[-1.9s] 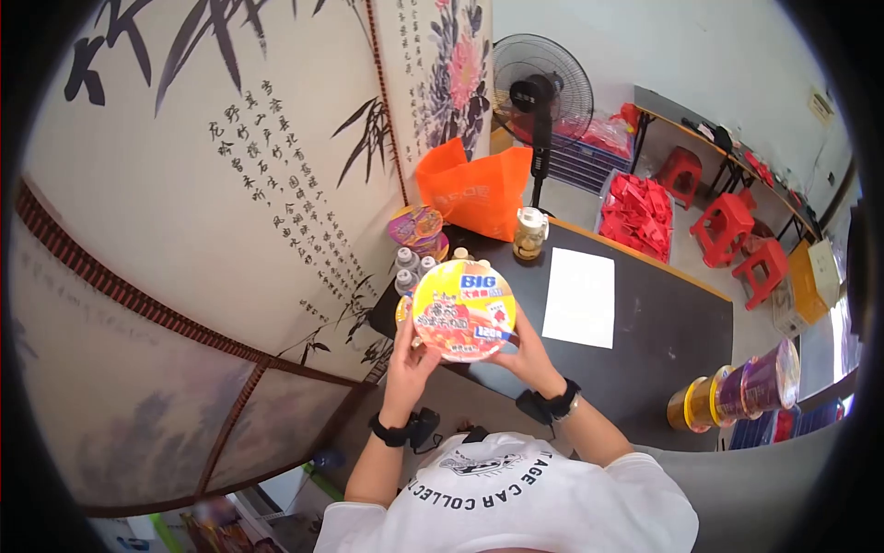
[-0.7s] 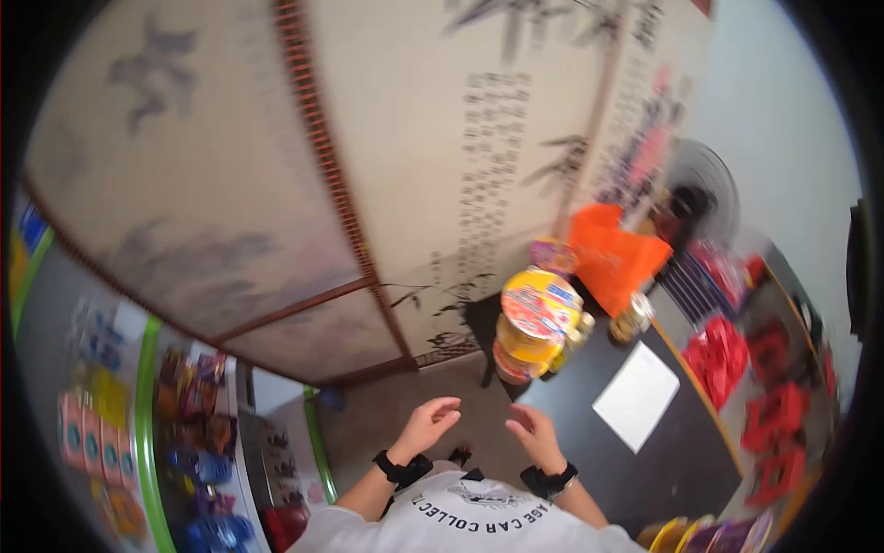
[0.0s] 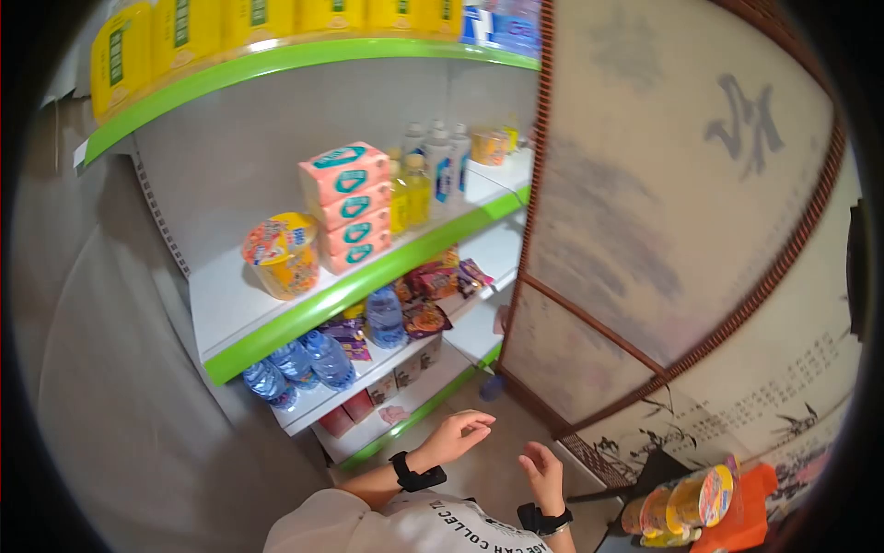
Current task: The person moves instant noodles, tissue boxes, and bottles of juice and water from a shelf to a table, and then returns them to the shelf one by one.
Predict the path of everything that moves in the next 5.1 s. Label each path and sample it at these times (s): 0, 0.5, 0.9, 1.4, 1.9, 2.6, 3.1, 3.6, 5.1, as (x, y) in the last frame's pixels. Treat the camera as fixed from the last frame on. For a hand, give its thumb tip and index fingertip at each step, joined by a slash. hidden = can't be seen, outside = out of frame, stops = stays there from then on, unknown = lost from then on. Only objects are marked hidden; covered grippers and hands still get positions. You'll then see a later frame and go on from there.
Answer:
yellow BIG instant noodle cup: (282, 253) (282, 253) (282, 253) (284, 250) (283, 251) (418, 305) (583, 400) (704, 487) (770, 475)
left hand: (487, 432)/(493, 419) (288, 318)/(279, 297) (270, 296)/(241, 272) (277, 284)/(251, 261) (267, 297)/(240, 270) (361, 337)/(366, 304) (520, 409)/(526, 365) (648, 487)/(664, 454) (717, 486)/(733, 463)
right hand: (521, 459)/(529, 446) (360, 338)/(362, 318) (306, 290)/(319, 247) (294, 284)/(313, 235) (299, 295)/(325, 240) (406, 362)/(462, 322) (545, 448)/(613, 423) (653, 520)/(700, 507) (718, 502)/(741, 512)

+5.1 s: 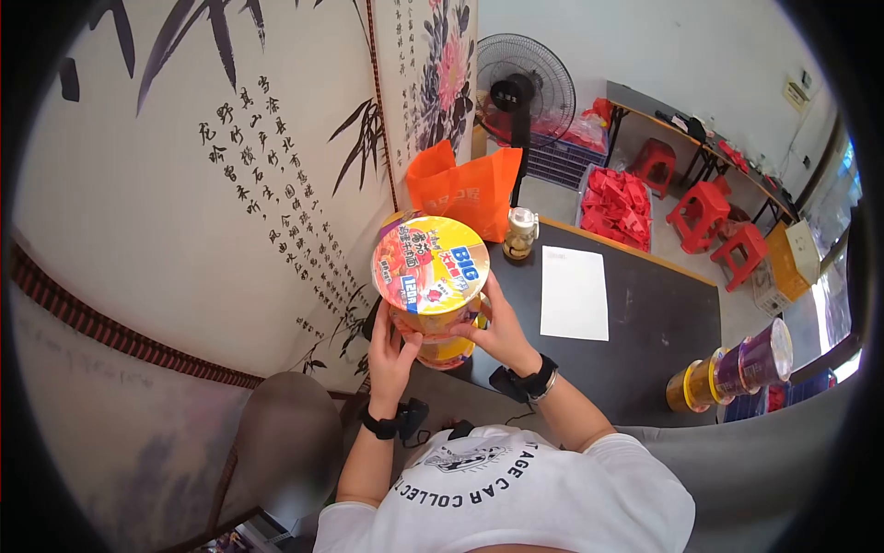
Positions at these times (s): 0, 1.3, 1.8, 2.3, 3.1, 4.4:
left hand: (421, 335)/(389, 297) outside unknown
right hand: (449, 332)/(478, 264) (369, 540)/(357, 532) outside unknown

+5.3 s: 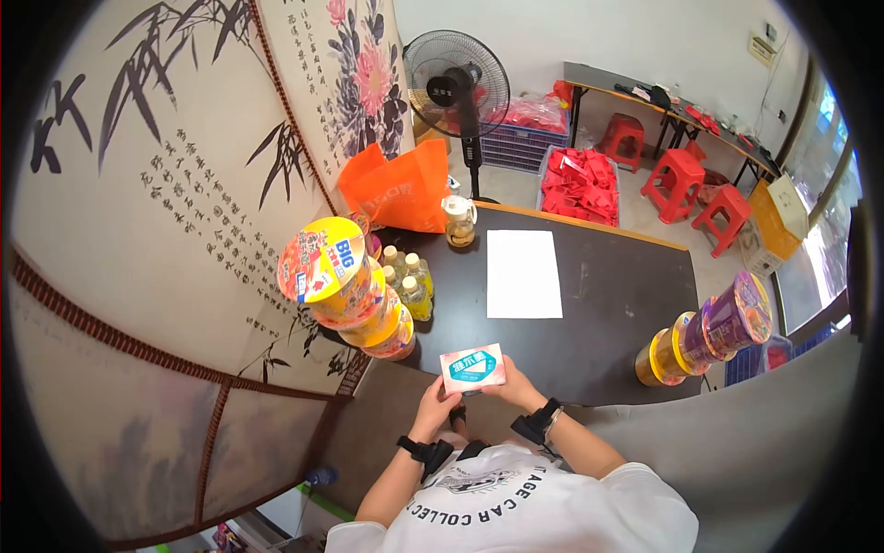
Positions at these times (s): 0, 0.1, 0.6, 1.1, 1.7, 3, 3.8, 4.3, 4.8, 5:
pink and teal tissue pack: (472, 369) (476, 355) (465, 306) (460, 304) (461, 311) stops
left hand: (462, 395)/(450, 372) (464, 380)/(455, 360) (454, 328)/(450, 311) (453, 329)/(445, 313) (397, 420)/(390, 410) unknown
right hand: (481, 390)/(492, 356) (484, 380)/(496, 349) (475, 320)/(488, 300) (466, 321)/(483, 299) (475, 398)/(478, 388) outside unknown

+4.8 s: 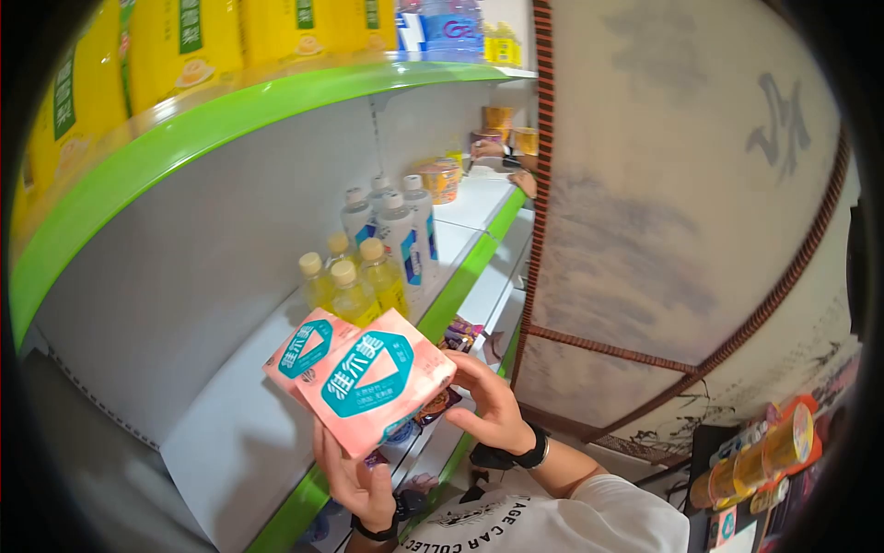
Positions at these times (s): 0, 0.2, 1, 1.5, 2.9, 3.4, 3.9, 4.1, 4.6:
pink and teal tissue pack: (376, 382) (437, 384) (728, 495) (733, 541) (741, 518) stops
left hand: (385, 468)/(323, 421) (433, 468)/(385, 419) (709, 500)/(718, 481) (723, 539)/(735, 524) (707, 531)/(710, 523) (659, 510)/(659, 499) (506, 490)/(505, 476) (416, 474)/(407, 454) (327, 450)/(281, 420)
right hand: (446, 418)/(446, 356) (498, 415)/(505, 370) (724, 519)/(725, 515) outside (714, 551)/(717, 549) (673, 529)/(676, 519) (558, 500)/(558, 483) (489, 458)/(487, 441) (375, 367)/(379, 331)

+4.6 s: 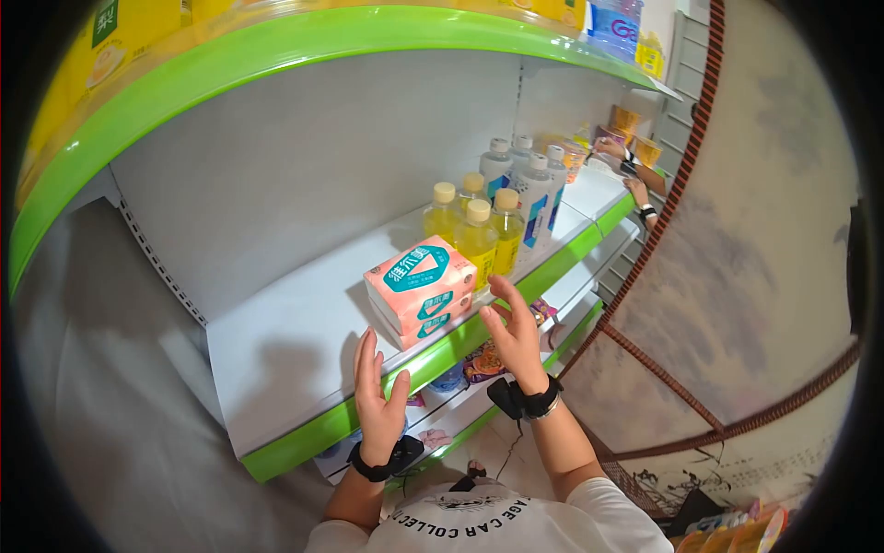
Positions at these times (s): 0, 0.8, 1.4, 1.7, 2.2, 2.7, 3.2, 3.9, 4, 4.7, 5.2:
pink and teal tissue pack: (420, 281) (427, 296) (575, 401) (636, 480) outside hidden outside outside stops
left hand: (405, 375)/(372, 333) (405, 366)/(377, 317) (525, 427)/(530, 397) (592, 488)/(608, 459) outside outside outside outside outside outside (583, 549)/(591, 540)
right hand: (483, 310)/(495, 279) (474, 327)/(483, 284) (597, 433)/(604, 422) (638, 509)/(653, 496) outside unknown

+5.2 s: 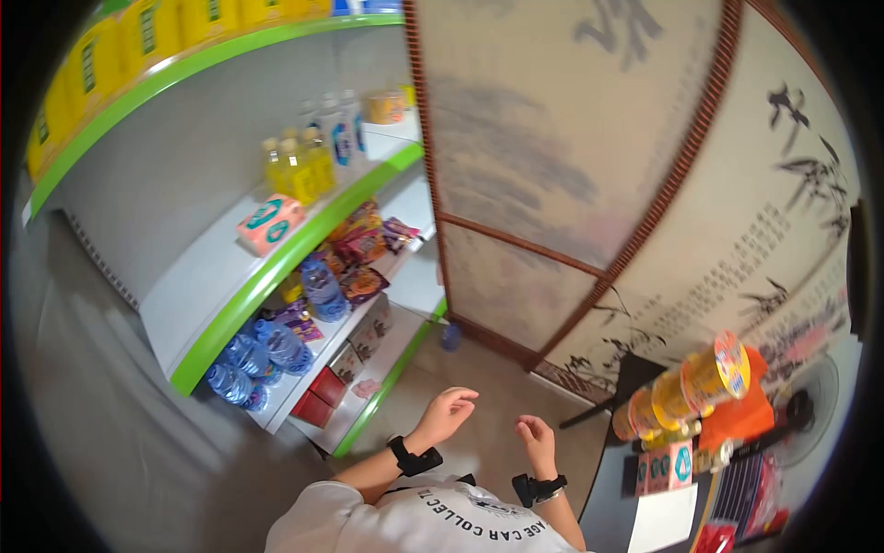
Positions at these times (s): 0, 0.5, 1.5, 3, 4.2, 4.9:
pink and teal tissue pack: (271, 224) (271, 224) (257, 233) (461, 315) (684, 475) (687, 460)
left hand: (472, 407)/(477, 396) (311, 324)/(305, 305) (253, 263)/(226, 243) (412, 342)/(422, 302) (667, 468)/(683, 451) (667, 452)/(685, 434)
right hand: (521, 424)/(519, 420) (367, 313)/(367, 307) (280, 217)/(284, 203) (481, 347)/(499, 328) (678, 497)/(684, 501) (678, 482)/(689, 490)

